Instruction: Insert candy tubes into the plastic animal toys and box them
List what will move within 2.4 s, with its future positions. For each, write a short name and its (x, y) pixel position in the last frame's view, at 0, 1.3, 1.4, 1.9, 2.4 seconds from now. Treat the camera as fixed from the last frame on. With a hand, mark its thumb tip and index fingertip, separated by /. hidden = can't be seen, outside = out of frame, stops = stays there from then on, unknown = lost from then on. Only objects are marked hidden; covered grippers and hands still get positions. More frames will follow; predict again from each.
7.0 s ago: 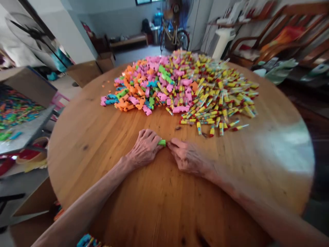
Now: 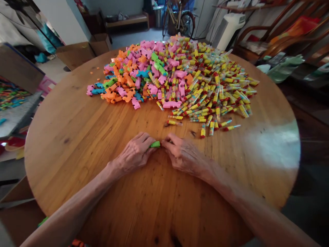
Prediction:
green plastic animal toy: (155, 144) (6, 230) hidden hidden hidden
yellow candy tube with red cap: (162, 143) (20, 204) hidden hidden hidden
pink plastic animal toy: (136, 104) (136, 104) (136, 104) (138, 107) (147, 134)
yellow candy tube with red cap: (174, 123) (169, 124) (165, 124) (164, 125) (158, 132)
left hand: (155, 146)/(155, 147) (29, 208)/(24, 194) (49, 185)/(46, 170) (135, 112)/(139, 110) (148, 137)/(145, 134)
right hand: (170, 150)/(163, 147) (171, 131)/(168, 128) (169, 131)/(167, 128) (169, 132)/(164, 125) (166, 138)/(159, 133)

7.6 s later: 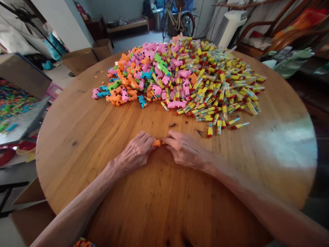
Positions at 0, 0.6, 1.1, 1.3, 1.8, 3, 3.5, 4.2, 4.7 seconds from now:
orange plastic animal toy: (157, 143) (157, 143) (157, 143) (157, 142) (156, 142) (154, 140) (152, 146) (163, 159) (164, 162)
yellow candy tube with red cap: (163, 142) hidden hidden hidden hidden (162, 141) (171, 139) (171, 146) (171, 146)
left hand: (155, 146)/(156, 145) (159, 149)/(159, 139) (159, 148)/(158, 143) (157, 145)/(156, 146) (155, 145)/(155, 145) (154, 143)/(153, 139) (151, 149)/(154, 147) (157, 159)/(165, 157) (156, 160)/(165, 161)
right hand: (171, 148)/(165, 146) (173, 150)/(165, 146) (174, 149)/(166, 146) (174, 149)/(168, 148) (173, 149)/(167, 149) (171, 148)/(166, 148) (175, 146)/(171, 141) (166, 163)/(167, 158) (166, 164)/(172, 163)

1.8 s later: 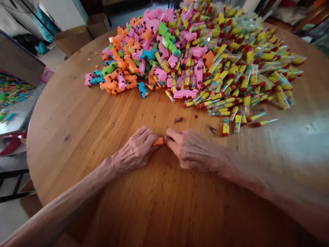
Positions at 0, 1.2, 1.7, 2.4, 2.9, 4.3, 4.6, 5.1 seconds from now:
orange plastic animal toy: (159, 141) (157, 139) (154, 146) (168, 167) (169, 168) (138, 153) (145, 150) (159, 155)
yellow candy tube with red cap: hidden (166, 142) (178, 140) (183, 161) (183, 161) hidden (175, 143) (172, 152)
left hand: (158, 145)/(158, 145) (156, 143)/(155, 138) (152, 151)/(156, 147) (160, 167)/(171, 165) (158, 166)/(170, 167) (135, 162)/(134, 149) (145, 154)/(145, 148) (160, 159)/(160, 156)
right hand: (179, 149)/(172, 148) (176, 148)/(170, 147) (181, 147)/(177, 140) (172, 172)/(173, 164) (171, 171)/(177, 168) (93, 128)/(100, 106) (182, 146)/(179, 145) (181, 158)/(174, 155)

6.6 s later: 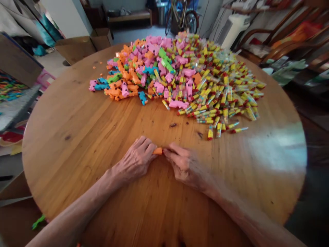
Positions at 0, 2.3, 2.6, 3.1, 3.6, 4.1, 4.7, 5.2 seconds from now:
blue plastic animal toy: (142, 97) (150, 142) (151, 138) (152, 138) (152, 139) (144, 144) hidden hidden
yellow candy tube with red cap: hidden (162, 142) (164, 140) (160, 138) (159, 140) (154, 144) hidden hidden
yellow candy tube with red cap: (166, 105) (166, 105) (166, 105) (166, 105) (166, 105) (166, 105) (157, 118) (149, 129)
left hand: (156, 154)/(155, 156) (151, 144)/(152, 143) (152, 142)/(153, 139) (152, 141)/(151, 141) (152, 141)/(148, 142) (140, 146)/(138, 148) (63, 165)/(60, 154) (120, 95)/(127, 91)
right hand: (170, 160)/(163, 160) (173, 149)/(167, 147) (171, 147)/(165, 146) (168, 145)/(161, 141) (168, 148)/(163, 145) (155, 132)/(161, 136) (151, 128)/(150, 126) (152, 132)/(146, 129)

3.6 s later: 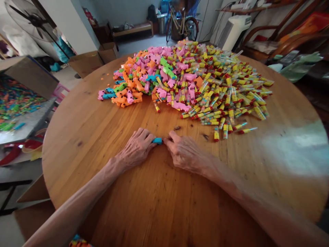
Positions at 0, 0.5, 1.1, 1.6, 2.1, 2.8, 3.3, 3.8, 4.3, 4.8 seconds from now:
blue plastic animal toy: (157, 141) (144, 147) hidden hidden hidden hidden hidden hidden hidden hidden
yellow candy tube with red cap: (164, 141) (159, 145) hidden hidden hidden hidden hidden hidden hidden hidden
pink plastic animal toy: (130, 98) (130, 98) (130, 98) (126, 94) (140, 113) (152, 140) (153, 140) (153, 140) (155, 140) (71, 192)
yellow candy tube with red cap: (157, 108) (157, 108) (155, 120) (153, 130) (152, 129) (158, 139) (159, 140) (159, 139) (128, 154) (90, 173)
left hand: (157, 142)/(153, 143) (146, 148)/(144, 149) (76, 167)/(73, 156) (125, 100)/(131, 95) (135, 115)/(142, 114) (152, 143)/(151, 144) (153, 143)/(153, 143) (153, 142)/(152, 144) (152, 142)/(151, 143) (73, 198)/(75, 194)
right hand: (173, 148)/(168, 146) (160, 133)/(166, 137) (156, 129)/(154, 127) (157, 134)/(151, 130) (155, 132)/(154, 131) (163, 142)/(159, 140) (165, 145)/(160, 141) (169, 147)/(163, 144) (167, 150)/(161, 146) (212, 140)/(210, 139)

